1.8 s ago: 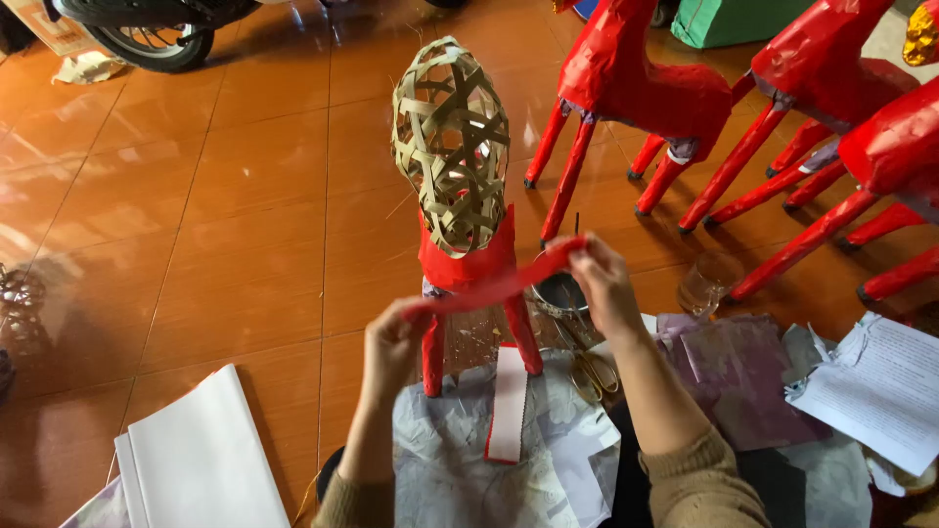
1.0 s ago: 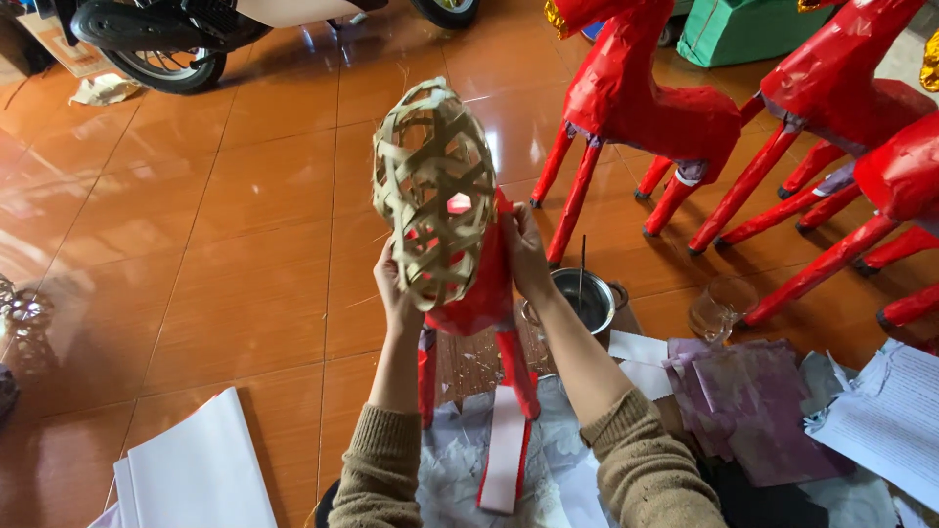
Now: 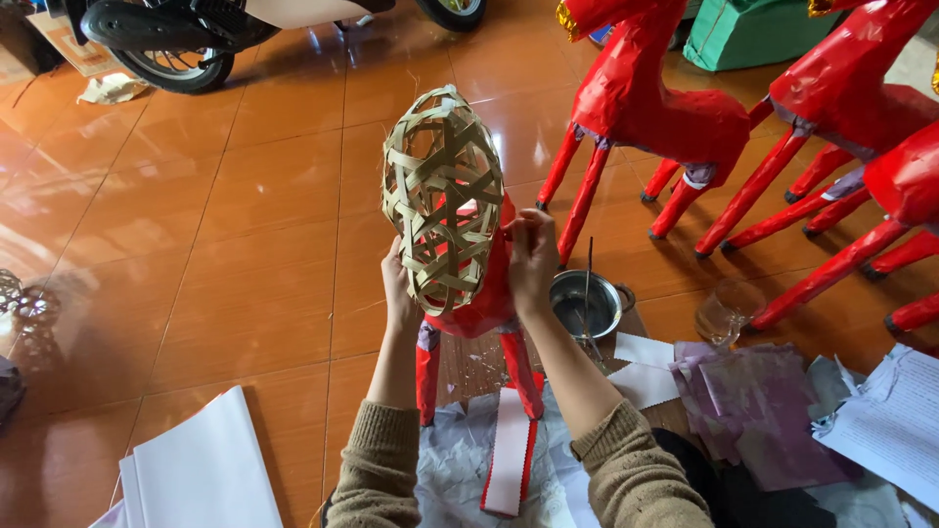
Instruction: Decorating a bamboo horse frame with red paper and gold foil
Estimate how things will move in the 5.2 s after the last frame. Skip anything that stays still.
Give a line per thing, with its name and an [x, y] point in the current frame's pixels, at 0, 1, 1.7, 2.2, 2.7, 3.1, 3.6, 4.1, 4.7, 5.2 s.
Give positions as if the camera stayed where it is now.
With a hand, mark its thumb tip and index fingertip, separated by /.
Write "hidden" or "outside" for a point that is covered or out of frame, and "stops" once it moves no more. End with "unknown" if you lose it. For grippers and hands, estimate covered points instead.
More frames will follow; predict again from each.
bamboo horse frame partly covered in red paper: [464, 282] [465, 286] [463, 306] stops
stack of white-backed red paper strips: [509, 450] [509, 450] [509, 450] [509, 450] [509, 450] [498, 452] [492, 452] [478, 448] [479, 452] [479, 444]
thin glue brush: [594, 349] [594, 349] [594, 349] [594, 349] [594, 349] [587, 337] [577, 369] [510, 450] [511, 487] [512, 500]
left hand: [424, 239]/[430, 231] [420, 229]/[439, 228] [388, 261]/[407, 236] [379, 278]/[392, 250] [496, 487]/[478, 478] [493, 492]/[480, 495] [491, 487]/[471, 480] [480, 483]/[473, 478] [485, 495]/[489, 509] [484, 482]/[487, 481]
right hand: [517, 221]/[520, 210] [512, 226]/[503, 246] [532, 248]/[519, 219] [538, 251]/[512, 229] [594, 367]/[599, 337] [603, 350]/[605, 347] [607, 405]/[594, 399] [556, 481]/[547, 471] [549, 523]/[531, 507] outside

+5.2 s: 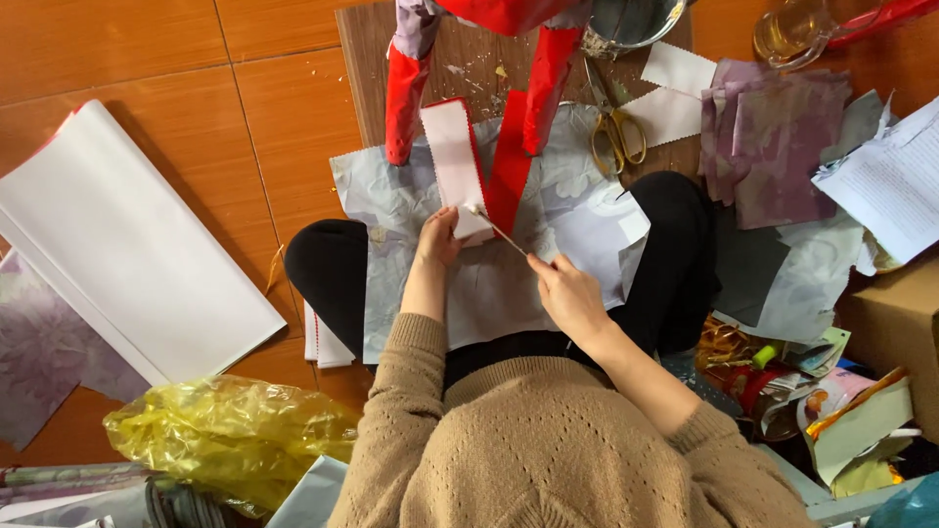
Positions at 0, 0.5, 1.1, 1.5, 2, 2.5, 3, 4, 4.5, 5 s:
bamboo horse frame partly covered in red paper: [491, 18] [491, 18] [491, 18] [491, 18] [491, 18] [491, 18] [491, 18] [491, 18] outside outside
red paper strip with white back: [456, 169] [452, 170] [456, 175] [454, 173] [446, 179] [454, 181] [490, 186] hidden hidden hidden
thin glue brush: [506, 238] [514, 248] [458, 151] [498, 163] [489, 135] [645, 40] [668, 31] stops
left hand: [457, 209]/[461, 208] [450, 206]/[457, 199] [453, 206]/[456, 198] [451, 208]/[453, 200] [486, 217]/[455, 197] [461, 199]/[447, 205] [487, 186]/[457, 148] outside outside outside
right hand: [545, 278]/[526, 260] [550, 288]/[534, 270] [493, 191]/[468, 169] [524, 193]/[504, 165] [530, 183]/[517, 164] [662, 76]/[670, 33] [548, 178]/[540, 173] outside outside outside

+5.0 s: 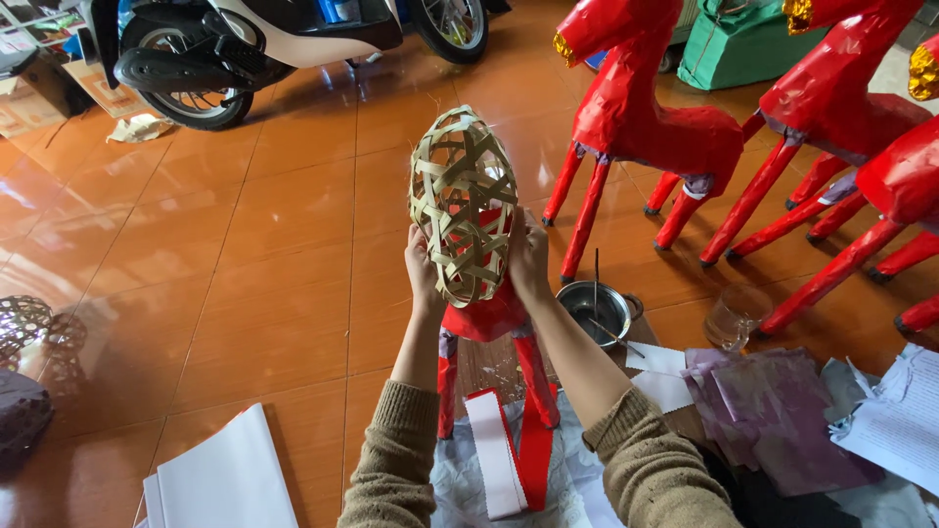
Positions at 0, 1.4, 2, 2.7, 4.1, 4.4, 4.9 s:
bamboo horse frame partly covered in red paper: [478, 279] [480, 270] [482, 276] [481, 283] [485, 297] stops
thin glue brush: [616, 339] [616, 339] [616, 339] [616, 339] [597, 347] [622, 386] [502, 444]
left hand: [440, 230]/[449, 235] [412, 258]/[413, 245] [467, 361]/[453, 344] [459, 360]/[451, 350] [513, 494]/[508, 473] [507, 477]/[505, 465] [507, 488]/[501, 481]
right hand: [519, 207]/[496, 238] [529, 183]/[529, 153] [509, 190]/[490, 125] unknown

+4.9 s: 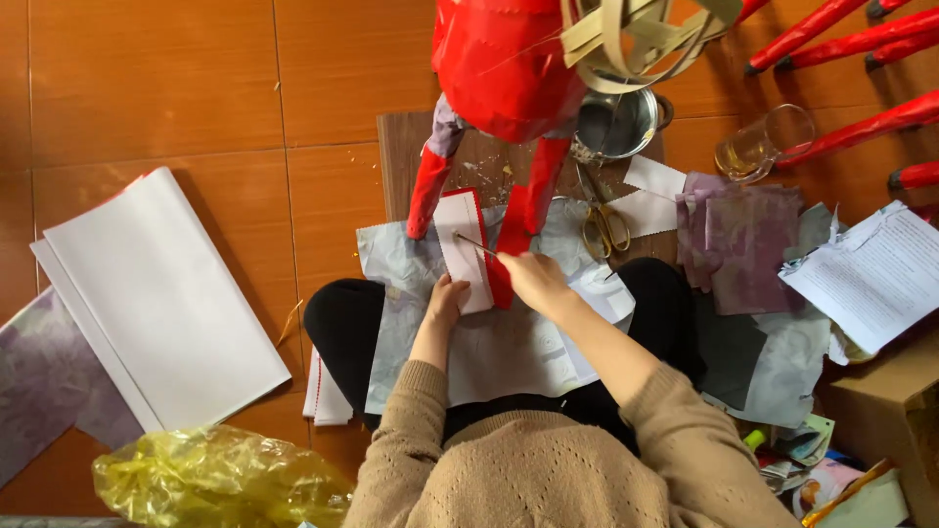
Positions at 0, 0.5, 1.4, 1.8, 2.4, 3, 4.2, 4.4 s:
bamboo horse frame partly covered in red paper: [514, 66] [514, 66] [514, 66] [514, 66] [514, 66] [524, 56] [590, 102] [582, 90]
red paper strip with white back: [462, 251] [460, 241] [461, 253] [464, 259] [501, 319] stops
stack of white-backed red paper strips: [465, 252] [463, 244] [462, 256] [465, 262] [500, 323] stops
thin glue brush: [484, 248] [500, 304] [475, 235] [592, 248] hidden hidden hidden hidden
left hand: [473, 282]/[467, 274] [460, 274]/[461, 270] [453, 268]/[453, 262] [460, 286]/[456, 287] [439, 53]/[431, 19] outside outside outside
right hand: [509, 268]/[498, 263] [530, 329]/[522, 323] [501, 276]/[489, 252] [594, 281]/[590, 259] outside outside outside outside

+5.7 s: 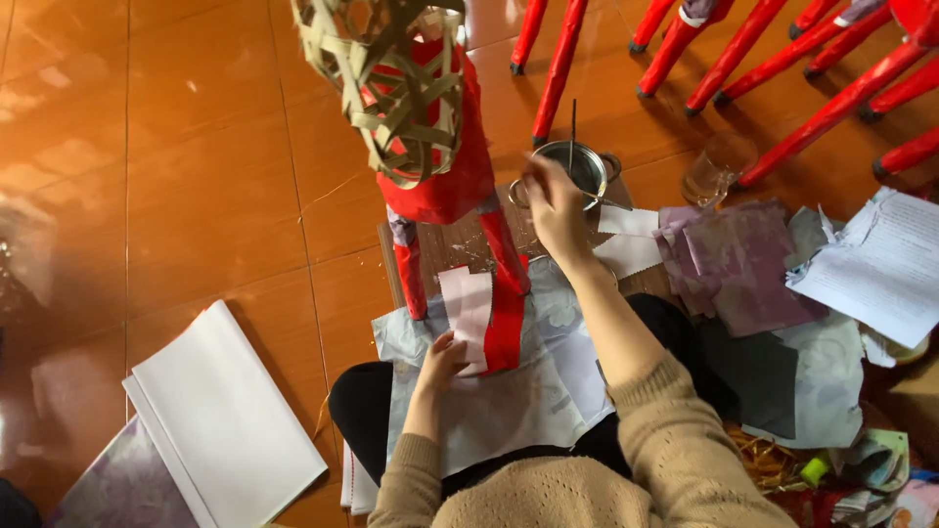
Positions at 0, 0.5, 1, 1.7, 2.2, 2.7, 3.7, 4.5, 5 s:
bamboo horse frame partly covered in red paper: [428, 154] [428, 154] [433, 157] [417, 144] [445, 226] [480, 293] [482, 307] stops
red paper strip with white back: [472, 317] [466, 346] [429, 189] [389, 136] [465, 331] [517, 397] [510, 401] [509, 388] [493, 385]
left hand: [468, 340]/[462, 331] [413, 341]/[437, 328] [360, 131]/[385, 134] [282, 43]/[345, 17] [453, 369]/[451, 321] [444, 403]/[486, 399] [524, 392]/[506, 381] [519, 393]/[480, 366] [504, 396]/[463, 359]
right hand: [523, 186]/[514, 173] [496, 276]/[481, 282] [472, 80]/[474, 117] outside/[415, 20] [510, 321]/[488, 320] [555, 412]/[539, 403] [541, 430]/[532, 404] [543, 400]/[538, 380] [526, 425]/[525, 365]

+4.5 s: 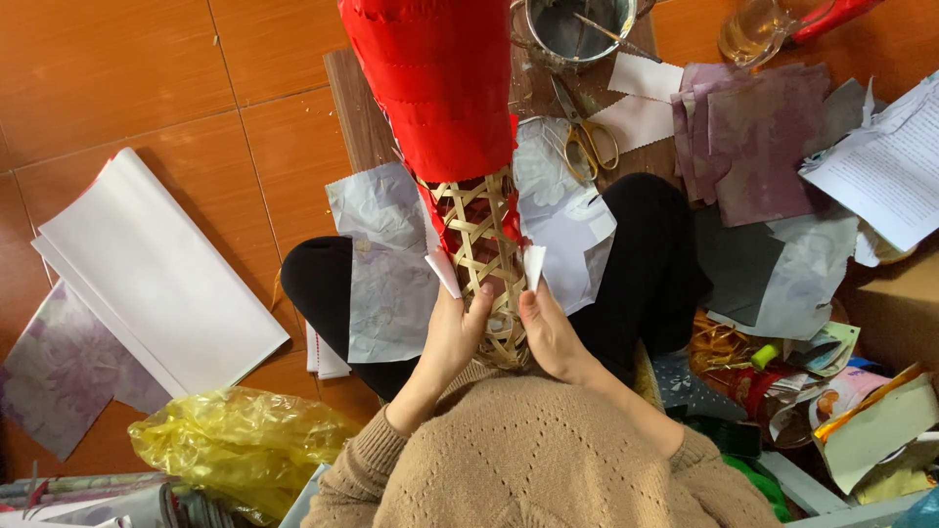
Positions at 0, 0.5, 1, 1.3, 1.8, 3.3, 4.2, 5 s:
bamboo horse frame partly covered in red paper: [461, 173] [458, 171] [450, 166] [435, 152] [423, 93] outside outside outside
red paper strip with white back: [486, 271] [467, 268] [454, 262] hidden hidden hidden hidden hidden
thin glue brush: [616, 37] [616, 37] [616, 37] [616, 37] [616, 37] [616, 37] [590, 55] [581, 141]
left hand: [497, 278]/[452, 241] [479, 280]/[432, 232] [470, 275]/[426, 220] [450, 259]/[428, 207] [432, 246]/[388, 211] [392, 143]/[347, 103] [429, 237]/[393, 221] [428, 224]/[420, 209]
right hand: [525, 286]/[518, 259] [503, 313]/[506, 243] [494, 286]/[480, 265] [489, 273]/[478, 254] [518, 211]/[531, 182] outside [570, 71]/[574, 77] [605, 171]/[588, 155]

